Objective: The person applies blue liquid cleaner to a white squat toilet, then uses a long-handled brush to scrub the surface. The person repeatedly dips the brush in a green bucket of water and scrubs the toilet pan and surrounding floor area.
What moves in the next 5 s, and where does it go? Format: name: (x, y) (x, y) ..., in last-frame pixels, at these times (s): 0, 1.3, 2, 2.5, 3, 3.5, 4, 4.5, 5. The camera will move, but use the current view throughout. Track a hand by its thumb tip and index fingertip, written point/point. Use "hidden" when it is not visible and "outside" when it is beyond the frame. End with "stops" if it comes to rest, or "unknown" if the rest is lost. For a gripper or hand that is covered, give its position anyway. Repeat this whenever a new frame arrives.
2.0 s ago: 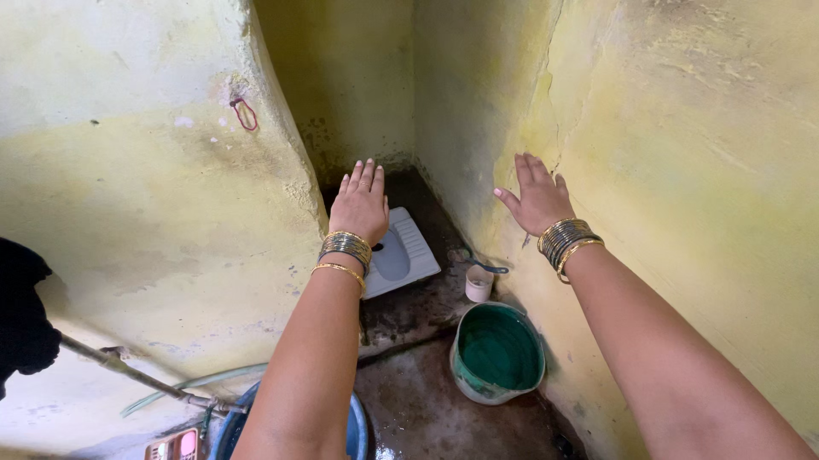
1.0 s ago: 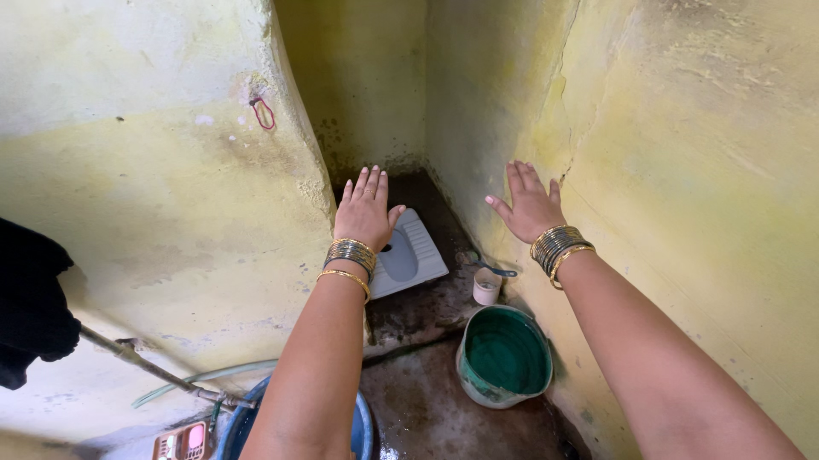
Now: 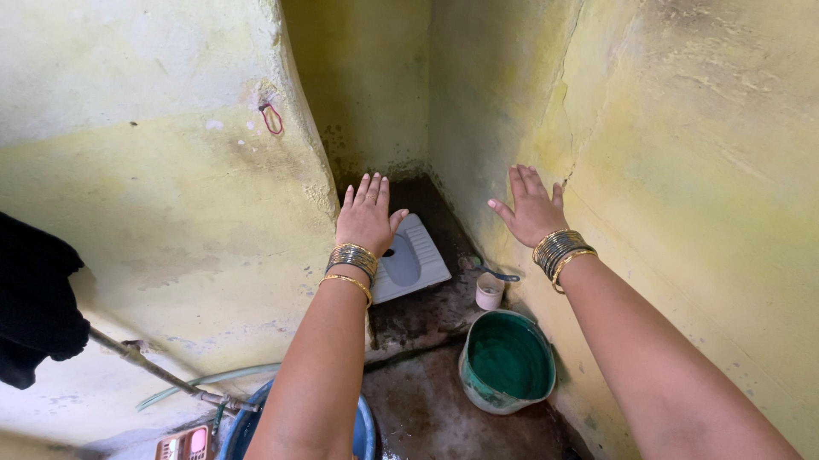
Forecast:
left hand: (405, 209)/(383, 177) (441, 185)/(423, 151) (607, 5)/outside unknown
right hand: (491, 202)/(512, 168) (512, 194)/(537, 155) (709, 29)/outside unknown

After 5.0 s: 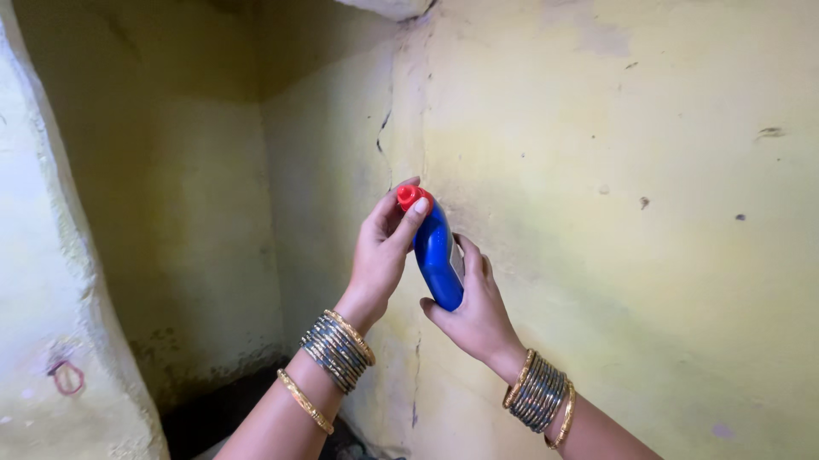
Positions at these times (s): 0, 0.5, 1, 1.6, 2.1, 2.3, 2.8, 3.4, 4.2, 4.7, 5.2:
blue toilet cleaner bottle: (436, 256) (371, 343) (348, 366) (343, 362) (359, 409) (356, 402) (340, 381) (345, 388) (365, 377) (318, 350) (298, 317)
red bottle cap: (411, 198) (339, 264) (312, 297) (313, 307) (306, 329) (303, 338) (296, 359) (308, 338) (300, 329) (227, 322) (226, 318)
left hand: (424, 202)/(424, 183) (336, 263)/(352, 249) (300, 294)/(320, 279) (299, 302)/(320, 291) (323, 332)/(299, 332) (320, 319)/(297, 332) (297, 294)/(290, 371) (314, 315)/(303, 337) (315, 317)/(306, 327) (247, 319)/(230, 315) (242, 317)/(231, 306)
right hand: (424, 300)/(462, 233) (365, 355)/(354, 309) (318, 380)/(327, 316) (313, 383)/(344, 332) (326, 427)/(321, 360) (318, 432)/(319, 362) (315, 416)/(337, 346) (314, 412)/(328, 347) (339, 398)/(354, 335) (310, 342)/(319, 321) (296, 310)/(297, 308)

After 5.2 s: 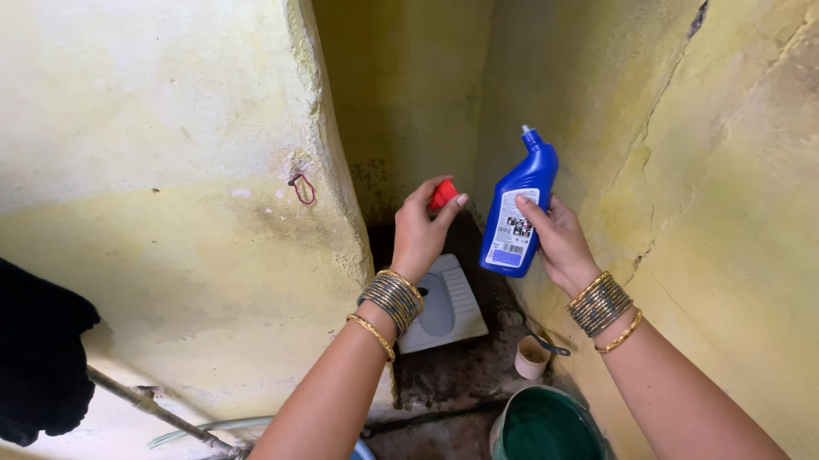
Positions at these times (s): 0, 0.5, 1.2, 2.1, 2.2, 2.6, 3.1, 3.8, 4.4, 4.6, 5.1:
blue toilet cleaner bottle: (518, 210) (518, 189) (513, 196) (490, 217) (488, 220) (474, 236) (466, 252) (431, 233) (422, 241) (428, 254) (473, 256)
red bottle cap: (443, 194) (440, 180) (448, 204) (432, 226) (429, 229) (422, 244) (411, 270) (403, 283) (404, 282) (405, 283) (410, 280)
left hand: (462, 197)/(446, 180) (457, 177)/(439, 168) (459, 196)/(446, 196) (440, 221)/(432, 222) (437, 225)/(429, 225) (429, 243)/(420, 240) (417, 267)/(409, 266) (408, 279)/(403, 279) (408, 279)/(402, 280) (409, 279)/(404, 279) (415, 277)/(410, 277)
right hand: (521, 200)/(515, 197) (516, 182)/(517, 174) (511, 203)/(512, 188) (489, 223)/(492, 215) (485, 226)/(488, 219) (472, 243)/(476, 235) (465, 260)/(469, 249) (436, 241)/(439, 232) (430, 246)/(429, 238) (436, 259)/(434, 251) (479, 260)/(479, 252)

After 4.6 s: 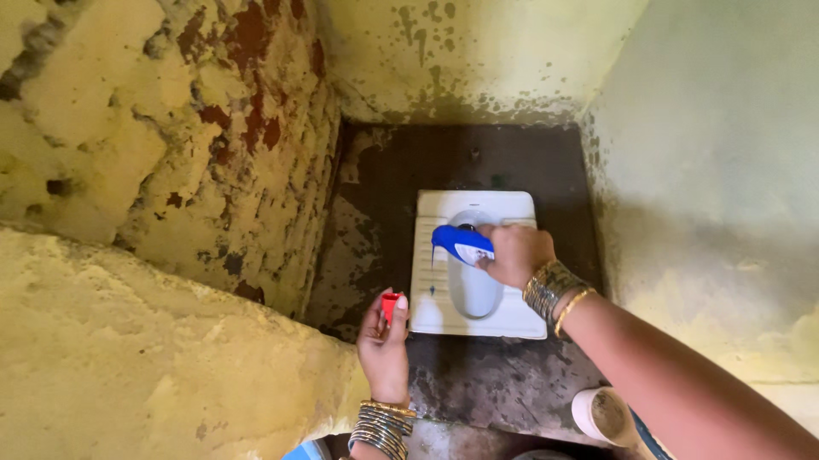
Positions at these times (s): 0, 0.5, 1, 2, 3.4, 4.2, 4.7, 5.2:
blue toilet cleaner bottle: (465, 244) (575, 270) (646, 111) (620, 189) (514, 122) (468, 212) (558, 226) (639, 154)
red bottle cap: (390, 305) (402, 306) (417, 304) (421, 259) (380, 239) (365, 260) (407, 275) (419, 268)
left hand: (399, 304)/(393, 292) (413, 305)/(406, 293) (428, 304)/(422, 293) (436, 257)/(428, 249) (389, 233)/(381, 233) (378, 255)/(371, 252) (417, 273)/(409, 261) (432, 264)/(423, 253)
right hand: (481, 262)/(481, 237) (586, 288)/(591, 262) (645, 138)/(672, 109) (616, 195)/(627, 181) (517, 138)/(531, 119) (481, 232)/(484, 203) (565, 246)/(577, 221) (635, 177)/(655, 154)

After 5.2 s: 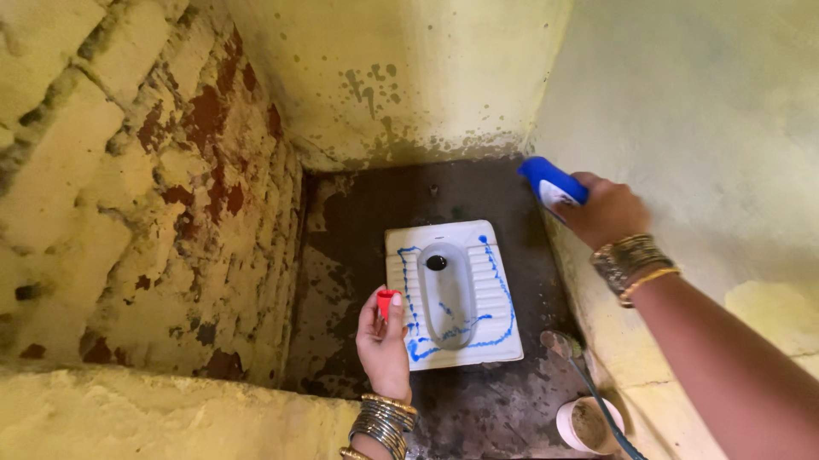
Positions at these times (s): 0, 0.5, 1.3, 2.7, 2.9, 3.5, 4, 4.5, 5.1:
blue toilet cleaner bottle: (554, 187) (577, 223) (474, 120) (594, 294) (600, 341) (506, 357) (593, 383) outside hidden
red bottle cap: (385, 303) (398, 281) (368, 274) (398, 296) (394, 321) (374, 353) (392, 340) hidden hidden
left hand: (395, 299)/(389, 289) (409, 278)/(400, 270) (377, 271)/(366, 264) (412, 296)/(396, 282) (409, 322)/(393, 304) (390, 357)/(376, 330) (384, 343)/(402, 322) unknown
right hand: (553, 206)/(567, 185) (569, 222)/(586, 214) (477, 134)/(489, 118) (592, 301)/(606, 284) (597, 353)/(615, 333) (503, 370)/(521, 343) (600, 414)/(589, 353) unknown

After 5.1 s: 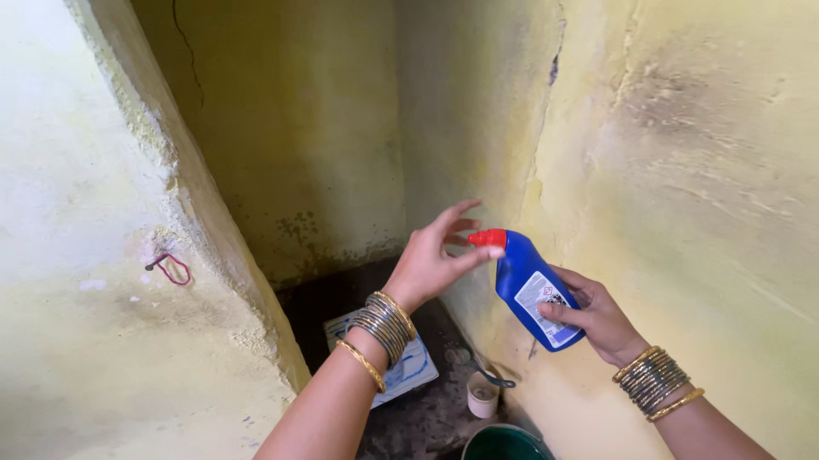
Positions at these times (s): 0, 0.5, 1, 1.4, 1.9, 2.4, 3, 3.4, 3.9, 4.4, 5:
blue toilet cleaner bottle: (536, 293) (701, 293) outside hidden hidden hidden hidden hidden hidden hidden hidden
red bottle cap: (489, 240) (661, 218) outside hidden hidden hidden hidden hidden hidden hidden hidden
left hand: (488, 245)/(477, 215) (668, 247)/(665, 200) outside unknown
right hand: (539, 308)/(533, 270) (719, 304)/(676, 263) outside unknown

